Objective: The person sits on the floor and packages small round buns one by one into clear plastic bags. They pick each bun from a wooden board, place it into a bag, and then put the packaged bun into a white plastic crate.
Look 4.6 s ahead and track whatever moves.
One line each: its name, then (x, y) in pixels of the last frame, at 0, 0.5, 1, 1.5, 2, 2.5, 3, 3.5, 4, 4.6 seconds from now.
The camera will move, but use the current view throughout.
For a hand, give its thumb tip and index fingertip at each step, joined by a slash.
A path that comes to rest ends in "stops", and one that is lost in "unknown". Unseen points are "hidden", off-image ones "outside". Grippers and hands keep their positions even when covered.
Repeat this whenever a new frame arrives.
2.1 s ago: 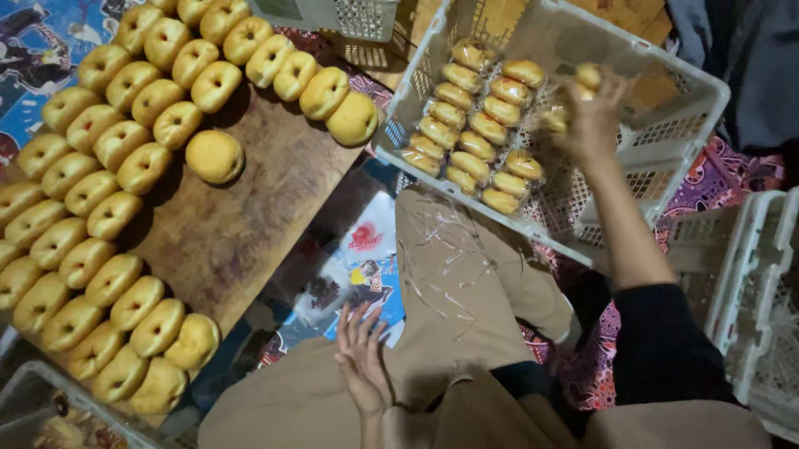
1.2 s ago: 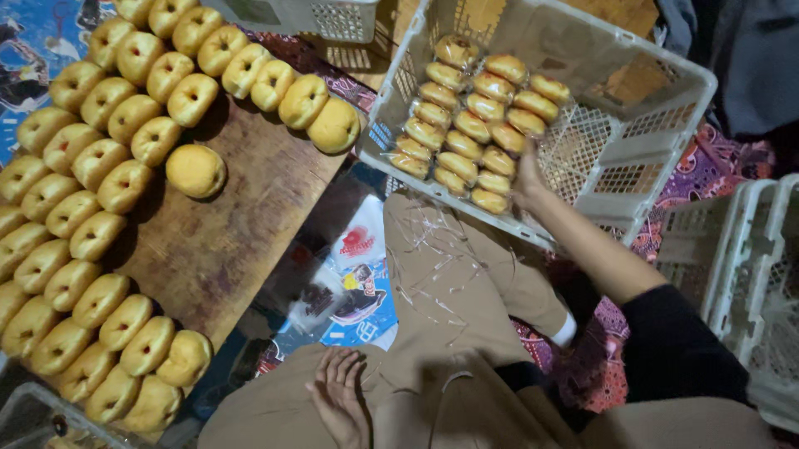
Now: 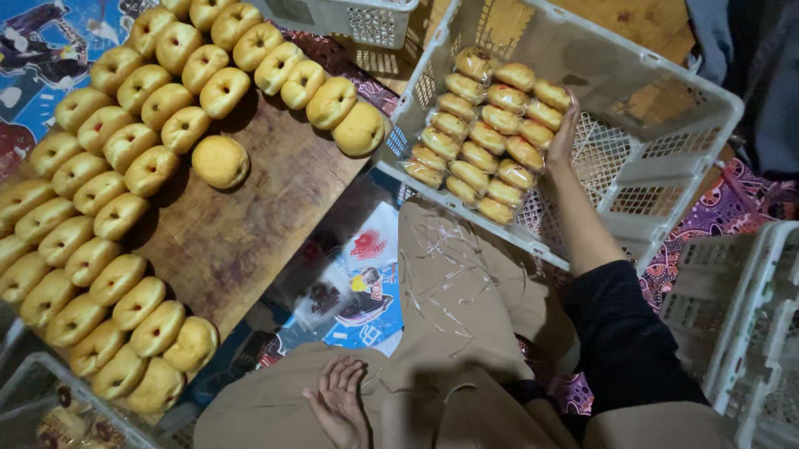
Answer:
left hand: (303, 392)/(336, 358) (296, 390)/(331, 359) (298, 405)/(327, 371) (305, 404)/(330, 372) (308, 398)/(333, 368) (319, 383)/(334, 361) (336, 302)/(304, 285) (319, 289)/(311, 283) (355, 283)/(365, 281) (322, 333)/(314, 324)
right hand: (582, 84)/(566, 62) (517, 143)/(541, 133) (556, 127)/(550, 142) (536, 82)/(556, 59) (622, 78)/(616, 61) (592, 97)/(598, 78) (283, 255)/(286, 231) (308, 253)/(316, 241) (359, 303)/(349, 301) (353, 329)/(347, 327)

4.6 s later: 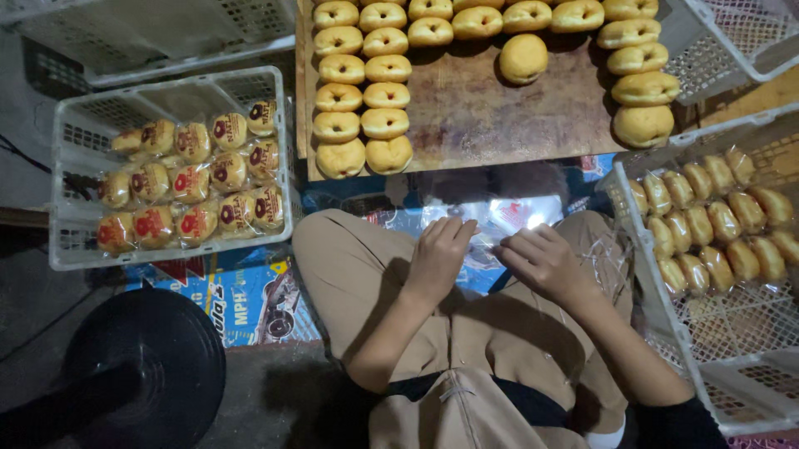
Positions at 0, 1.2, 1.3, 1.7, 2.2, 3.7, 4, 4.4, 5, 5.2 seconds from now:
round golden bun: (388, 153) (388, 153) (388, 153) (388, 156) (384, 245) (379, 267) (379, 249) (387, 222) (379, 200) (379, 200)
clear bag with red logo: (518, 224) (517, 218) (546, 198) (312, 241) (352, 233) (374, 267) (379, 246) (387, 222) (379, 202) (379, 202)
clear bag with dark logo: hidden hidden hidden hidden hidden hidden hidden hidden (463, 221) (443, 218)
left hand: (471, 239)/(473, 227) (510, 283)/(519, 261) (493, 281)/(478, 245) (279, 245)/(302, 226) (322, 240)/(356, 204) (379, 267)/(378, 258) (358, 234)/(355, 240) (371, 229)/(365, 236) (490, 244)/(494, 227) (425, 248)/(422, 214)
right hand: (499, 257)/(501, 250) (497, 252)/(498, 218) (501, 238)/(517, 204) (375, 184)/(410, 159) (396, 266)/(426, 220) (544, 241)/(556, 206) (407, 241)/(409, 241) (440, 195)/(447, 188) (474, 241)/(472, 216) (437, 253)/(434, 209)

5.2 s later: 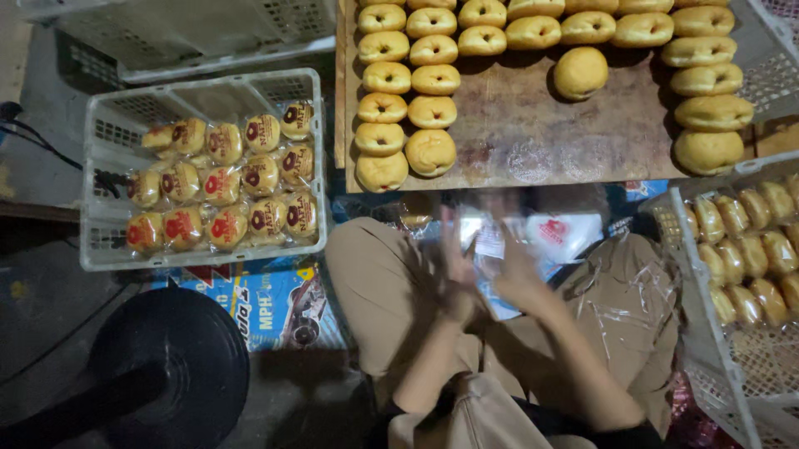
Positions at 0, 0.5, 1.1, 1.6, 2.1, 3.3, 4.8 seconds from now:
round golden bun: (380, 138) (375, 132) (412, 240) (409, 260) (464, 244) (413, 271) hidden
clear bag with dark logo: (484, 237) (316, 246) (371, 238) (391, 250) (459, 248) (412, 267) hidden
left hand: (468, 269)/(463, 232) (279, 251)/(294, 228) (347, 241)/(360, 206) (363, 255)/(358, 199) (421, 257)/(408, 221) (388, 249)/(385, 251) (387, 189)/(401, 180)
right hand: (474, 272)/(474, 226) (364, 152)/(391, 109) (428, 272)/(423, 235) (424, 277)/(422, 240) (457, 279)/(454, 266) (444, 265)/(446, 263) (538, 111)/(570, 74)

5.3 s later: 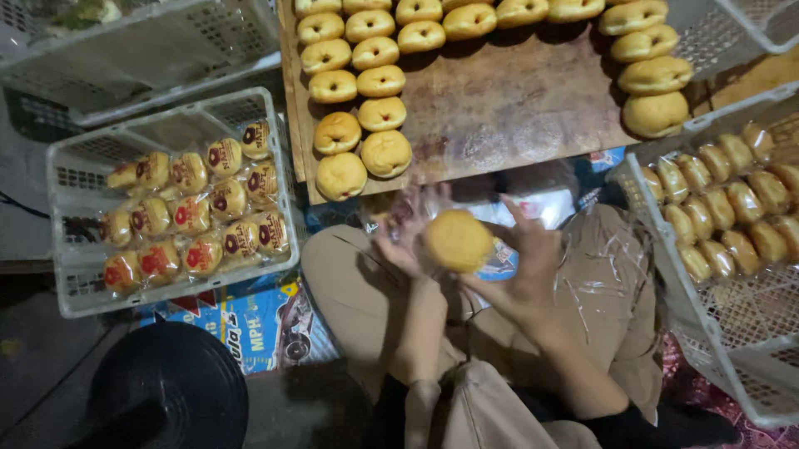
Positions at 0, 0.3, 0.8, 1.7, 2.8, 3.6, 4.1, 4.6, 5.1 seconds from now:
round golden bun: (383, 213) (383, 213) (383, 213) (383, 213) (391, 220) (450, 303) (709, 301) (698, 307) (698, 307)
round golden bun: hidden hidden hidden hidden (396, 226) (445, 322) (725, 307) (716, 304) (716, 304)
round golden bun: (457, 241) (418, 233) (482, 312) (392, 259) (392, 229) (456, 341) (740, 314) stops
clear bag with red logo: (384, 216) (384, 216) (384, 216) (384, 216) (391, 221) (445, 303) (705, 302) (698, 307) (698, 307)
clear bag with dark logo: hidden hidden hidden hidden (396, 226) (440, 323) (725, 308) (716, 304) (716, 304)
clear bag with dark logo: (407, 221) (413, 227) (479, 300) (390, 253) (392, 230) (447, 342) (739, 315) stops
left hand: (377, 221)/(401, 187) (416, 233)/(391, 196) (459, 281)/(447, 273) (356, 246)/(355, 250) (393, 198)/(359, 191) (470, 351)/(461, 295) (482, 318)/(484, 290) (438, 308)/(439, 297) (463, 234)/(448, 225)
right hand: (453, 264)/(498, 189) (448, 249)/(470, 199) (505, 270)/(487, 241) (420, 244)/(424, 246) (383, 200)/(382, 200) (447, 363)/(429, 316) (681, 300)/(728, 282) (467, 196)/(466, 179) (473, 248)/(469, 239)

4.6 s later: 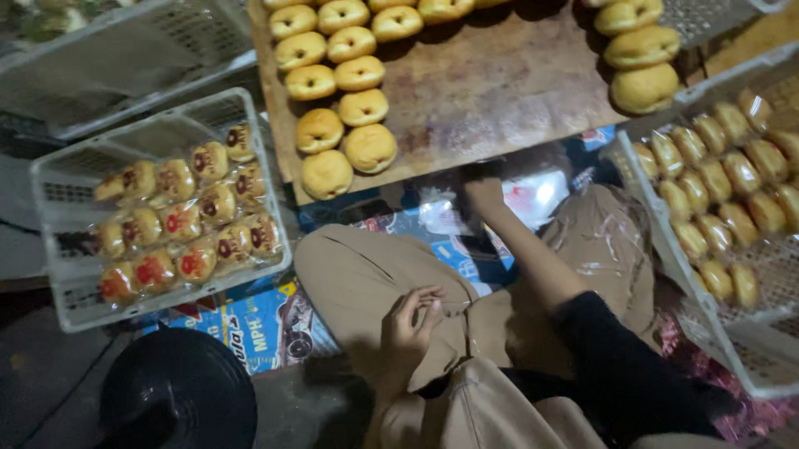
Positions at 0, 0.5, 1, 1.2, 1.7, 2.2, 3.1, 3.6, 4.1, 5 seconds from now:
darker golden bun: (320, 131) (320, 131) (320, 131) (315, 128) (335, 214) (358, 238) (436, 264) (384, 248) (400, 252) (383, 209)
clear bag with dark logo: hidden (452, 217) (348, 238) (288, 268) (327, 237) (360, 230) (435, 255) (382, 243) (401, 255) (383, 211)
left hand: (434, 301)/(434, 289) (456, 224)/(440, 215) (312, 232)/(322, 218) (256, 275)/(258, 258) (286, 256)/(299, 227) (351, 235)/(338, 199) (431, 282)/(429, 275) (353, 242)/(351, 241) (374, 252)/(368, 267) (432, 227)/(404, 177)
right hand: (459, 184)/(457, 166) (467, 236)/(463, 227) (372, 264)/(357, 226) (300, 155)/(321, 110) (350, 239)/(344, 174) (389, 257)/(381, 202) (497, 254)/(485, 239) (406, 233)/(409, 238) (440, 207)/(453, 205) (456, 238)/(447, 197)

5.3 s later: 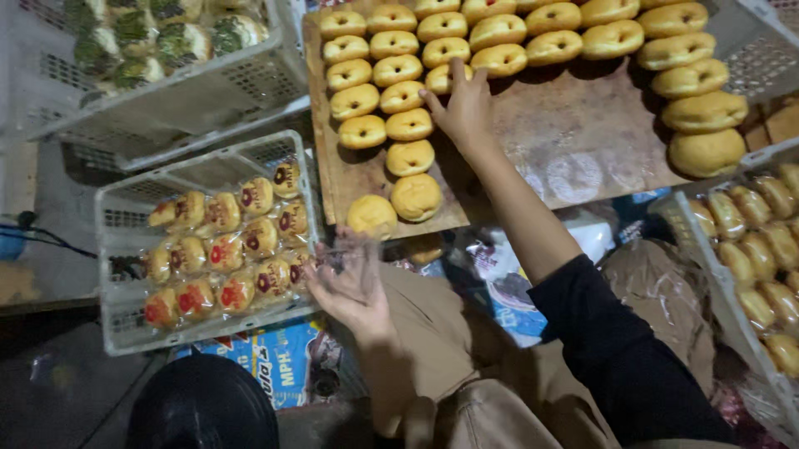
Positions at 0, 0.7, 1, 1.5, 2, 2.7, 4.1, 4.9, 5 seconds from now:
round golden bun: (447, 79) (438, 276) (489, 320) (517, 287) (494, 291) (498, 311) (417, 337) (451, 270) (451, 270)
clear bag with dark logo: (347, 266) (393, 268) (412, 270) (417, 263) (432, 277) (485, 306) (417, 337) (451, 270) (451, 270)
left hand: (310, 268)/(323, 246) (359, 269)/(375, 237) (375, 266)/(395, 241) (368, 269)/(399, 247) (386, 278)/(413, 250) (453, 290)/(441, 265) (386, 340)/(385, 348) (552, 275)/(540, 265) (583, 297)/(587, 285)
right hand: (428, 87)/(457, 61) (453, 295)/(482, 239) (492, 339)/(538, 275) (517, 303)/(567, 245) (498, 312)/(523, 250) (485, 321)/(474, 273) (436, 330)/(438, 338) (571, 289)/(564, 277) (560, 298)/(557, 274)

